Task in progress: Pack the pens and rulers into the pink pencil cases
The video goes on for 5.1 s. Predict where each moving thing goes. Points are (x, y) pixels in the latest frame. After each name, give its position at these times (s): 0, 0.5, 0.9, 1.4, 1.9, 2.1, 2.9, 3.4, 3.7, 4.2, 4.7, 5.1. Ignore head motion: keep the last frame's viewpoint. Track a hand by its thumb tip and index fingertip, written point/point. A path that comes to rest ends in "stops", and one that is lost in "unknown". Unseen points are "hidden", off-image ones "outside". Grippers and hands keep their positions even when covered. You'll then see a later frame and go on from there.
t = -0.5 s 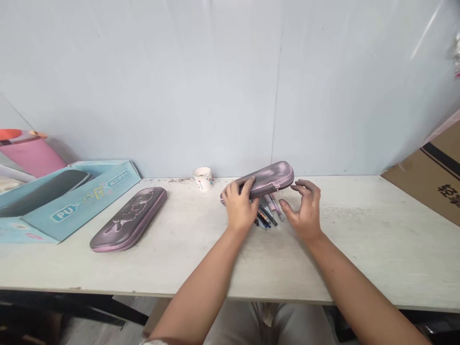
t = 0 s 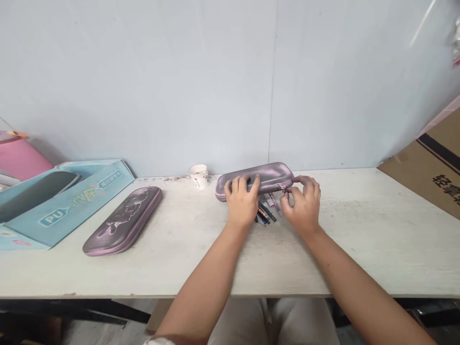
pink zippered pencil case: (254, 181) (257, 182) (263, 180) (247, 165) (247, 168) (251, 170) (270, 186) (345, 198) (354, 198) (357, 199) (343, 204) (343, 204)
left hand: (255, 191)/(259, 176) (258, 192)/(264, 178) (252, 189)/(257, 174) (243, 174)/(243, 168) (244, 175)/(247, 178) (242, 177)/(253, 180) (262, 183)/(260, 182) (311, 194)/(301, 180) (329, 213)/(324, 200) (268, 195)/(269, 188) (254, 203)/(257, 196) (256, 200)/(261, 183)
right hand: (286, 194)/(285, 192) (289, 193)/(286, 193) (307, 183)/(302, 184) (289, 190)/(285, 195) (292, 188)/(293, 198) (272, 197)/(272, 201) (297, 191)/(296, 187) (389, 196)/(381, 196) (355, 209)/(347, 198) (321, 207)/(317, 205) (265, 199)/(269, 196) (261, 198)/(262, 194)

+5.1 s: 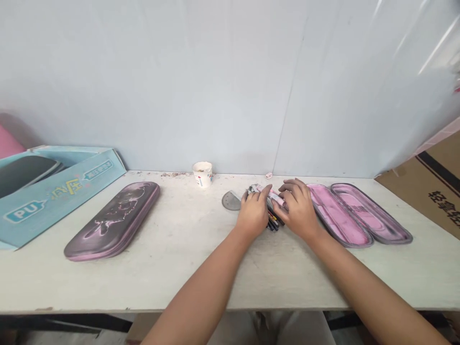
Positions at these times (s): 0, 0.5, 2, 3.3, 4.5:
thick lilac marker: (275, 198) (260, 194) hidden hidden (277, 204)
black marker: hidden hidden (276, 215) (286, 203) hidden
left hand: (267, 204)/(272, 187) (270, 192)/(252, 180) (247, 182)/(256, 193) (271, 207)/(278, 199) (283, 204)/(282, 208)
right hand: (276, 202)/(275, 198) (275, 215)/(271, 203) (298, 203)/(296, 200) (293, 201)/(291, 209) (301, 192)/(297, 186)

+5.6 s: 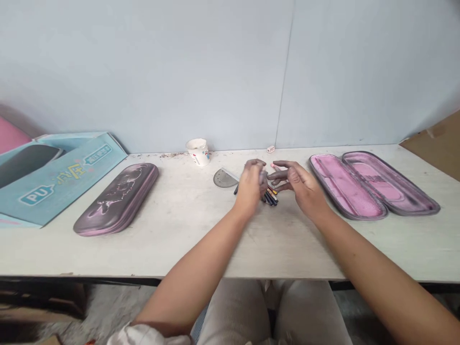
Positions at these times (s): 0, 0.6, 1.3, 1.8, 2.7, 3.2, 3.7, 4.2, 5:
thick lilac marker: hidden (239, 178) (252, 178) (343, 162) (400, 191) stops
black marker: hidden hidden hidden hidden hidden hidden (278, 183) (399, 176) (393, 197)
right hand: (289, 170)/(274, 171) (265, 193)/(258, 200) (272, 184)/(269, 196) (338, 177)/(337, 177) (304, 191)/(302, 189) (250, 193)/(256, 190) (286, 195)/(287, 189) (402, 184)/(402, 184) (313, 187)/(313, 186)

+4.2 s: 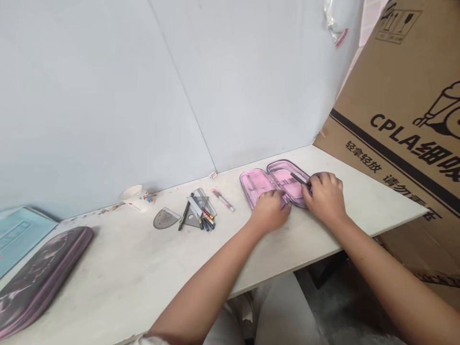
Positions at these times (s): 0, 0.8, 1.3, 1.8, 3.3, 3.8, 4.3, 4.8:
black marker: (300, 180) (301, 198) stops
pink and white gel pen: (224, 200) (224, 200) (205, 195) (202, 206) (220, 200) (226, 206) (222, 208) hidden
dark blue pen: hidden hidden hidden hidden (208, 228) (208, 228) (212, 227) (208, 209)
left hand: (289, 205)/(285, 194) (215, 215)/(219, 207) (200, 217)/(203, 209) (198, 213)/(204, 221) (175, 209)/(177, 217) (186, 212)/(181, 215) (192, 213)/(188, 215) (200, 215)/(201, 210)
right hand: (304, 186)/(308, 185) (241, 209)/(245, 207) (210, 210)/(214, 208) (197, 208)/(202, 195) (224, 202)/(226, 199) (217, 232)/(218, 226) (218, 233)/(223, 223) (216, 213)/(219, 209)

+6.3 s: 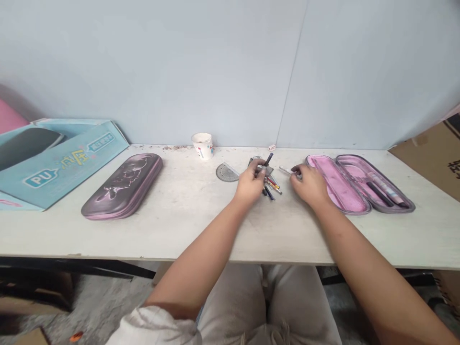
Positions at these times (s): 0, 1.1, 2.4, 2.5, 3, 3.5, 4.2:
pink and white gel pen: (289, 172) (280, 172) (281, 170) (280, 175) (275, 175) (272, 173) (266, 168)
dark blue pen: (267, 162) (264, 173) (267, 172) hidden hidden hidden hidden
left hand: (264, 172)/(267, 165) (265, 178)/(272, 172) (263, 178)/(269, 168) (262, 178)/(268, 167) (264, 179)/(267, 169) (273, 170)/(274, 162) (265, 161)/(273, 161)
right hand: (295, 174)/(293, 172) (291, 169)/(288, 168) (289, 172)/(286, 170) (288, 171)/(287, 176) (288, 169)/(299, 189) unknown

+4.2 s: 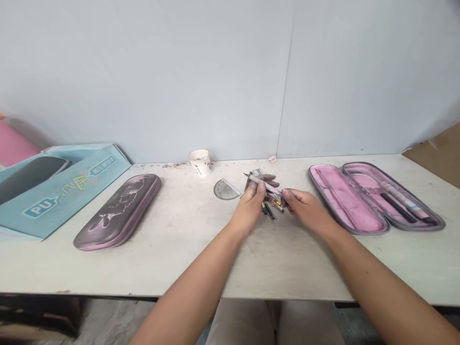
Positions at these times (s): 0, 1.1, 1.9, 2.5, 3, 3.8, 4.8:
pink and white gel pen: (266, 186) (287, 191) (394, 166) (388, 195) (388, 195) hidden hidden
dark blue pen: hidden hidden hidden hidden (271, 204) (404, 193) hidden
left hand: (263, 180)/(273, 178) (281, 205)/(283, 203) (398, 205)/(387, 194) (303, 197)/(305, 191) (269, 205)/(270, 204) (389, 210)/(385, 192) (319, 197)/(321, 189)
right hand: (284, 191)/(288, 206) (292, 186)/(292, 177) (391, 173)/(392, 176) (322, 195)/(323, 193) (278, 217)/(280, 210) (403, 202)/(401, 200) (345, 194)/(348, 189)

